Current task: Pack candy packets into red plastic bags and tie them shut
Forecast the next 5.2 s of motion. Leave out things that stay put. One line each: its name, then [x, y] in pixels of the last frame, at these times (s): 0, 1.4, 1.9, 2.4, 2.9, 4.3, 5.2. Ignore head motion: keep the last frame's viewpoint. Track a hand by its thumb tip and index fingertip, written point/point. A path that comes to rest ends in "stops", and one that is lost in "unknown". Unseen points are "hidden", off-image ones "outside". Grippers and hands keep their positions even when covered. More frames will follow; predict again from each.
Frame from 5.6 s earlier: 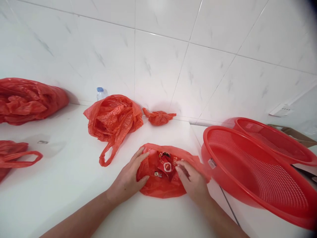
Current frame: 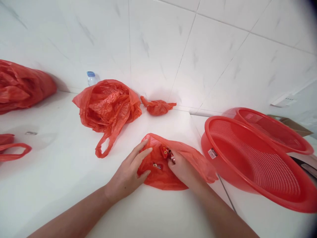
red plastic bag: [171, 164] [171, 166] [168, 161] [164, 157] [165, 158] [170, 168] [171, 170]
red and white patterned candy packet: [172, 157] [169, 159] [178, 160] [175, 158] [175, 160] [187, 167] [187, 167]
red and black candy packet: [166, 152] [166, 153] [170, 151] [160, 146] stops
left hand: [145, 168]/[152, 149] [143, 169]/[152, 150] [144, 177]/[151, 151] [146, 178]/[150, 150] [144, 174]/[149, 148] [139, 166]/[147, 149] [131, 170]/[125, 150]
right hand: [171, 159]/[165, 149] [169, 159]/[166, 151] [170, 158]/[174, 147] [168, 157]/[169, 147] [170, 158]/[169, 152] [248, 180]/[246, 174] [203, 185]/[202, 176]

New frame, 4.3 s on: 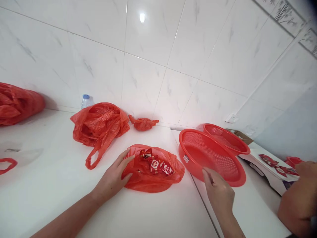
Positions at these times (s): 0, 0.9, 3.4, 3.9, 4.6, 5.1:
red plastic bag: [153, 171] [154, 172] hidden hidden [146, 156] [143, 157]
left hand: [127, 172]/[135, 156] [120, 175]/[115, 159] [89, 226]/[85, 171] unknown
right hand: [205, 172]/[205, 169] [176, 180]/[177, 175] unknown

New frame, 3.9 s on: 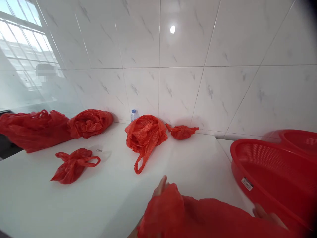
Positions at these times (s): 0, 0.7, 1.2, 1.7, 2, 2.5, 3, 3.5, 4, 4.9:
red plastic bag: hidden [187, 170] [184, 170] [183, 172] [183, 178] [185, 180] [185, 179] [186, 180] stops

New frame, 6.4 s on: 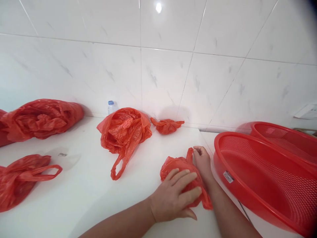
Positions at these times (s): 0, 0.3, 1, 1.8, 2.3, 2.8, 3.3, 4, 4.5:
red plastic bag: [184, 177] [185, 178] [177, 173] [173, 173] [175, 180] [178, 177] [175, 177] [168, 177] [160, 178]
left hand: [199, 220]/[199, 192] [189, 197]/[183, 161] [177, 182]/[173, 154] [152, 164]/[158, 151] [152, 162]/[158, 161] [146, 159]/[149, 158] [145, 157]/[148, 162] [144, 158]/[145, 166] [136, 161]/[139, 159]
right hand: [194, 149]/[193, 149] [194, 150]/[193, 148] [185, 166]/[183, 163] [197, 174]/[200, 161] [195, 173]/[194, 172] [207, 172]/[206, 168] [203, 172]/[206, 162] [181, 184]/[177, 171] [184, 189]/[173, 187]

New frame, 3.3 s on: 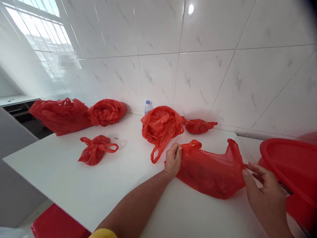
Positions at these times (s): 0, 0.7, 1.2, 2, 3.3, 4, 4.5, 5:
red plastic bag: [211, 171] [204, 169] [196, 167] [214, 192] [207, 187] [205, 184] [206, 185] [219, 190]
left hand: [181, 147]/[183, 152] [181, 147]/[181, 155] [176, 147]/[177, 147] [165, 182]/[157, 161] [208, 154]/[204, 145] [195, 148]/[195, 152] [203, 159]/[205, 161] [231, 211]/[222, 167]
right hand: [245, 171]/[249, 163] [217, 178]/[212, 166] [222, 182]/[209, 179] [288, 227]/[286, 205] [204, 152]/[203, 150] [205, 156]/[200, 147] [214, 152]/[206, 149] [216, 151]/[211, 148]

